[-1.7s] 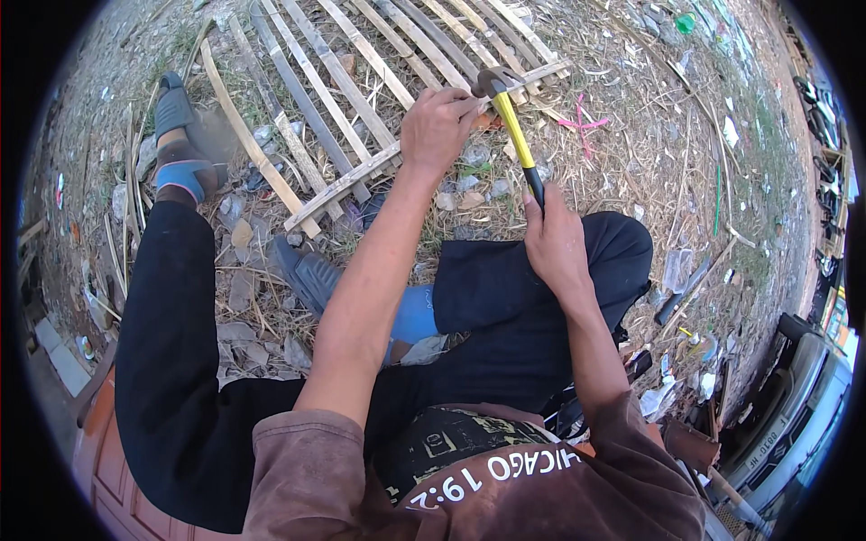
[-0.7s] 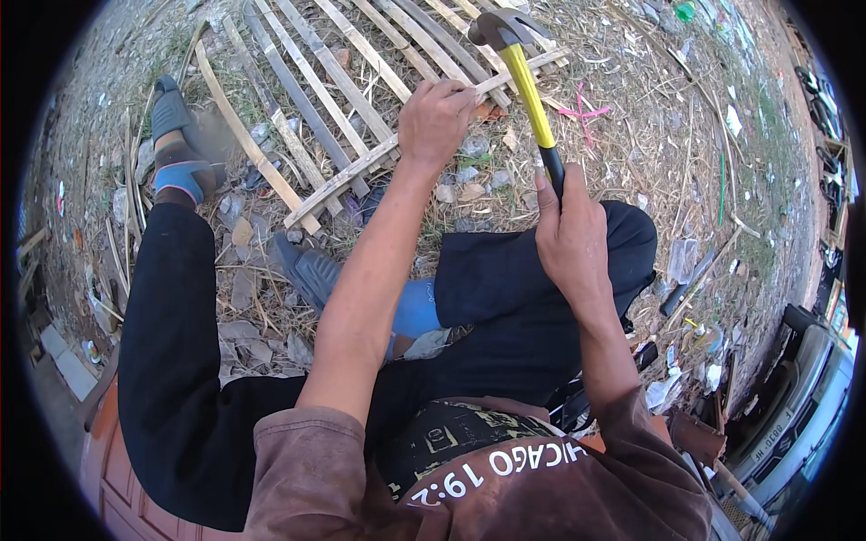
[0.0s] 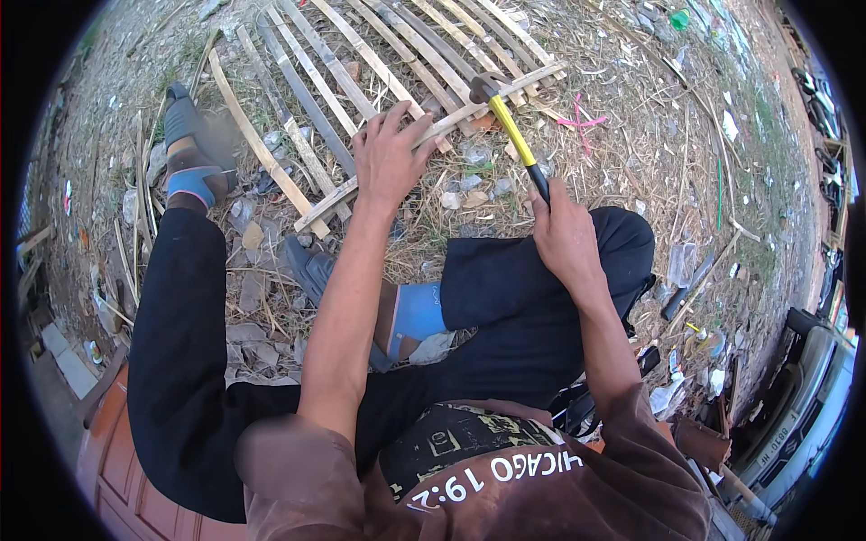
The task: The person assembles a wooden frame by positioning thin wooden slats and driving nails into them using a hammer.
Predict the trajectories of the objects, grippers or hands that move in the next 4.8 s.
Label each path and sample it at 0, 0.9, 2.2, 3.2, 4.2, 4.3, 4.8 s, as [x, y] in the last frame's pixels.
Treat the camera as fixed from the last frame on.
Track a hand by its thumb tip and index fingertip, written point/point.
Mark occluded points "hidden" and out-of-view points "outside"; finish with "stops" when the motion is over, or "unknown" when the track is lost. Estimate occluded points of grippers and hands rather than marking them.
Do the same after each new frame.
claw hammer with yellow and black handle: [516, 138] [531, 115] [587, 86] [548, 101] [647, 192] [639, 197] [639, 197]
left hand: [435, 140]/[427, 116] [430, 140]/[423, 123] [437, 138]/[428, 122] [439, 143]/[430, 124] [382, 85]/[370, 89] [350, 68]/[337, 77] [224, 99]/[223, 98]
right hand: [535, 195]/[551, 199] [539, 173]/[551, 181] [571, 150]/[572, 169] [563, 148]/[572, 153] [641, 240]/[657, 235] [649, 260]/[664, 256] [679, 275]/[681, 270]

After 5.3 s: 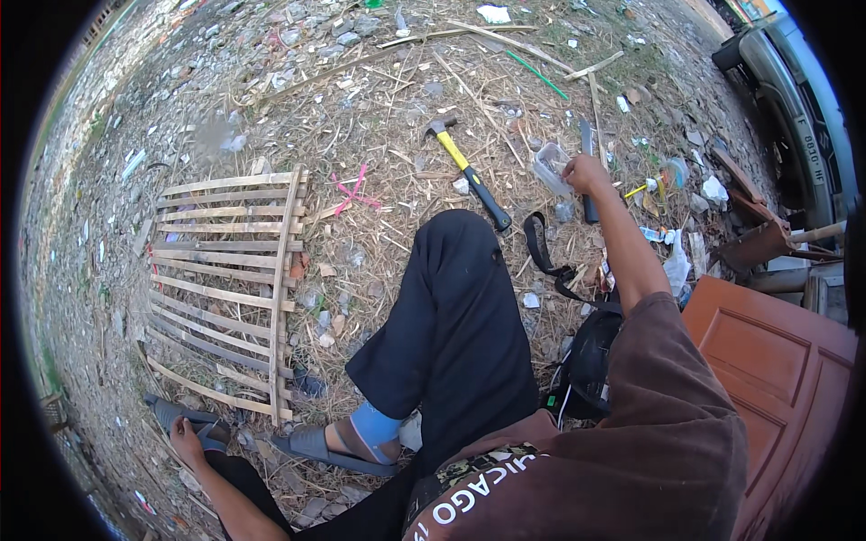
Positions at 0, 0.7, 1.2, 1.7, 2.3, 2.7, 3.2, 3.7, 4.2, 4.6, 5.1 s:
small metal nail: hidden hidden hidden hidden hidden hidden hidden hidden hidden [464, 141] [279, 270]
left hand: [186, 417]/[183, 414] [192, 427]/[174, 421] [191, 429]/[174, 421] [191, 427]/[176, 420] [195, 428]/[185, 421] [194, 431]/[184, 424] [194, 430]/[183, 423] [196, 426]/[187, 420] [196, 427]/[187, 420] [202, 431]/[185, 424] [216, 431]/[193, 424]
right hand: [569, 180]/[564, 176] [562, 177]/[557, 165] [549, 174]/[546, 167] [551, 169]/[551, 162] [548, 173]/[546, 164] [545, 175]/[544, 165] [566, 152]/[562, 148] [561, 159]/[563, 155] [563, 165]/[559, 157] [467, 143]/[464, 137] [284, 270]/[283, 265]

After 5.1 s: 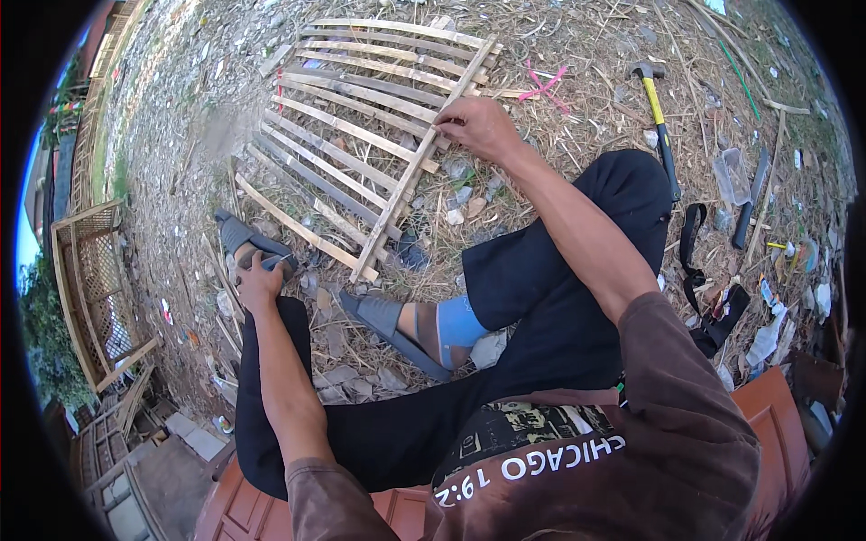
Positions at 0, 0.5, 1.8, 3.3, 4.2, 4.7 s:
right hand: [439, 130]/[439, 124] [438, 134]/[433, 126] [445, 131]/[445, 122] [735, 182]/[734, 177] [735, 191]/[730, 188] [736, 186]/[734, 179]

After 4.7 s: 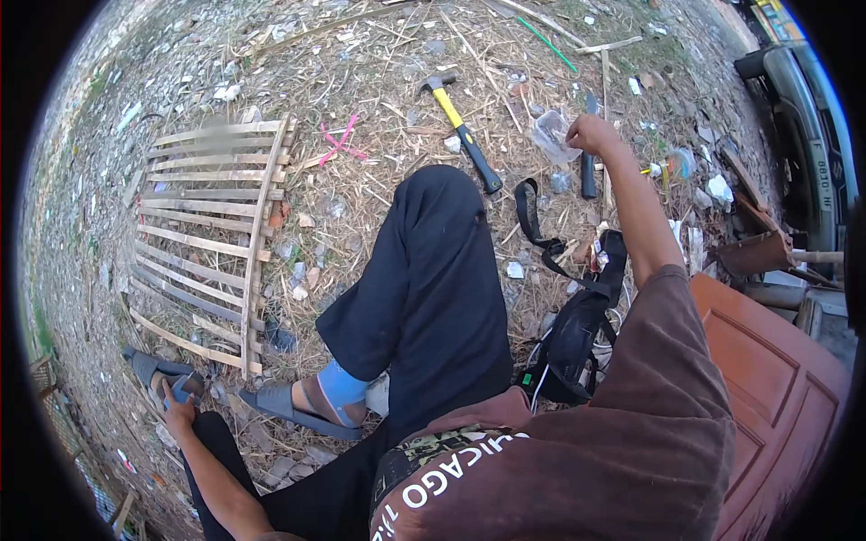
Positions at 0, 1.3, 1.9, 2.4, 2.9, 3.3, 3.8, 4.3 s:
small metal nail: hidden hidden [540, 103] [332, 185] [269, 238] [264, 237] [262, 229] [263, 229]
left hand: [188, 397]/[159, 373] [186, 398]/[157, 374] [172, 375]/[147, 364] [343, 212]/[310, 164] [278, 239]/[242, 208] [272, 239]/[244, 223] [261, 232]/[257, 229] [266, 234]/[260, 228]
right hand: [574, 145]/[570, 140] [557, 152]/[563, 144] [546, 108]/[552, 114] [339, 186]/[343, 188] [274, 238]/[276, 234] [266, 234]/[267, 232] [277, 198]/[278, 193] [277, 200]/[277, 195]

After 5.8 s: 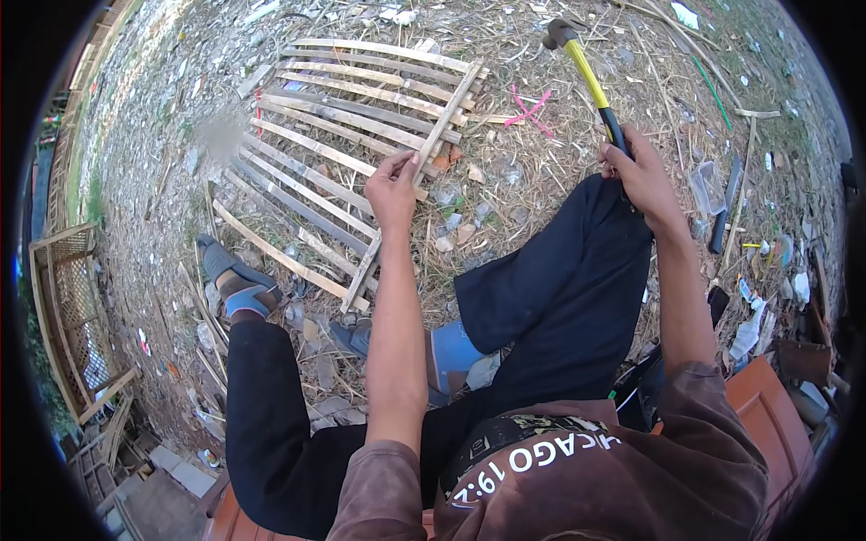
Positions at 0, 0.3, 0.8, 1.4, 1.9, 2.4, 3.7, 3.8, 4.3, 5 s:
claw hammer with yellow and black handle: [599, 100] [500, 145] [465, 179] [457, 178] [460, 175] [456, 158] [509, 175] [521, 179] [548, 87] [602, 111]
left hand: [413, 160]/[409, 154] [417, 159]/[412, 152] [421, 160]/[384, 141] [422, 161]/[388, 143] [422, 162]/[382, 145] [421, 160]/[374, 143] [419, 191]/[408, 184] [419, 191]/[408, 184] [411, 191]/[399, 184] [391, 196]/[380, 188]
right hand: [602, 148]/[604, 153] [520, 196]/[530, 193] [496, 226]/[508, 216] [492, 219]/[503, 208] [495, 219]/[504, 207] [491, 214]/[505, 207] [523, 198]/[526, 219] [536, 198]/[534, 220] [557, 132]/[565, 126] [714, 201]/[713, 198]

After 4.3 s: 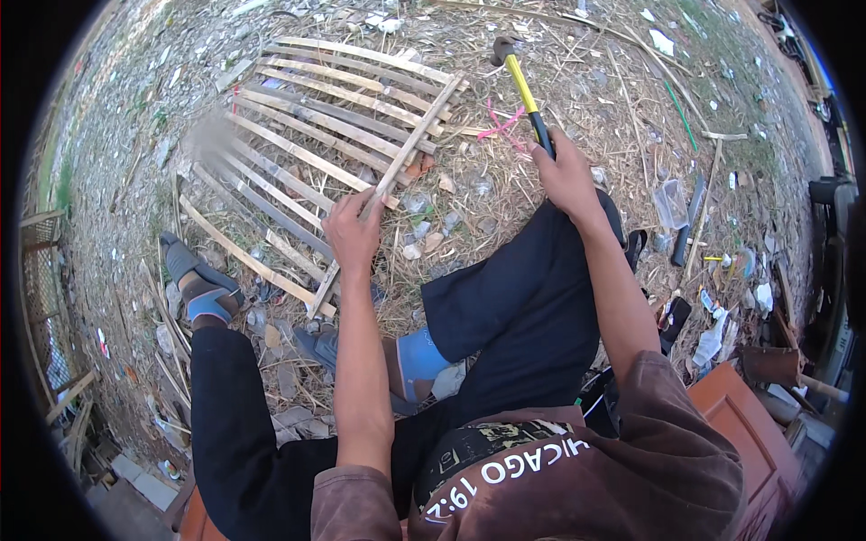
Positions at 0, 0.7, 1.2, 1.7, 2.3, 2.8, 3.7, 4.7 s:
claw hammer with yellow and black handle: [530, 105] [579, 131] stops
small metal nail: hidden hidden hidden hidden hidden [672, 178] [436, 190] [395, 167]
left hand: [388, 198]/[377, 191] [367, 203]/[356, 194] [365, 204]/[353, 193] [365, 204]/[354, 193] [364, 204]/[352, 194] [365, 205]/[354, 192] [438, 198]/[425, 176] [393, 170]/[390, 165]
right hand: [536, 148]/[543, 143] [682, 220]/[681, 217] [659, 210]/[657, 203] [660, 216]/[659, 209] [657, 213]/[660, 210] [670, 182]/[669, 181] [438, 188]/[437, 187] [589, 176]/[602, 164]

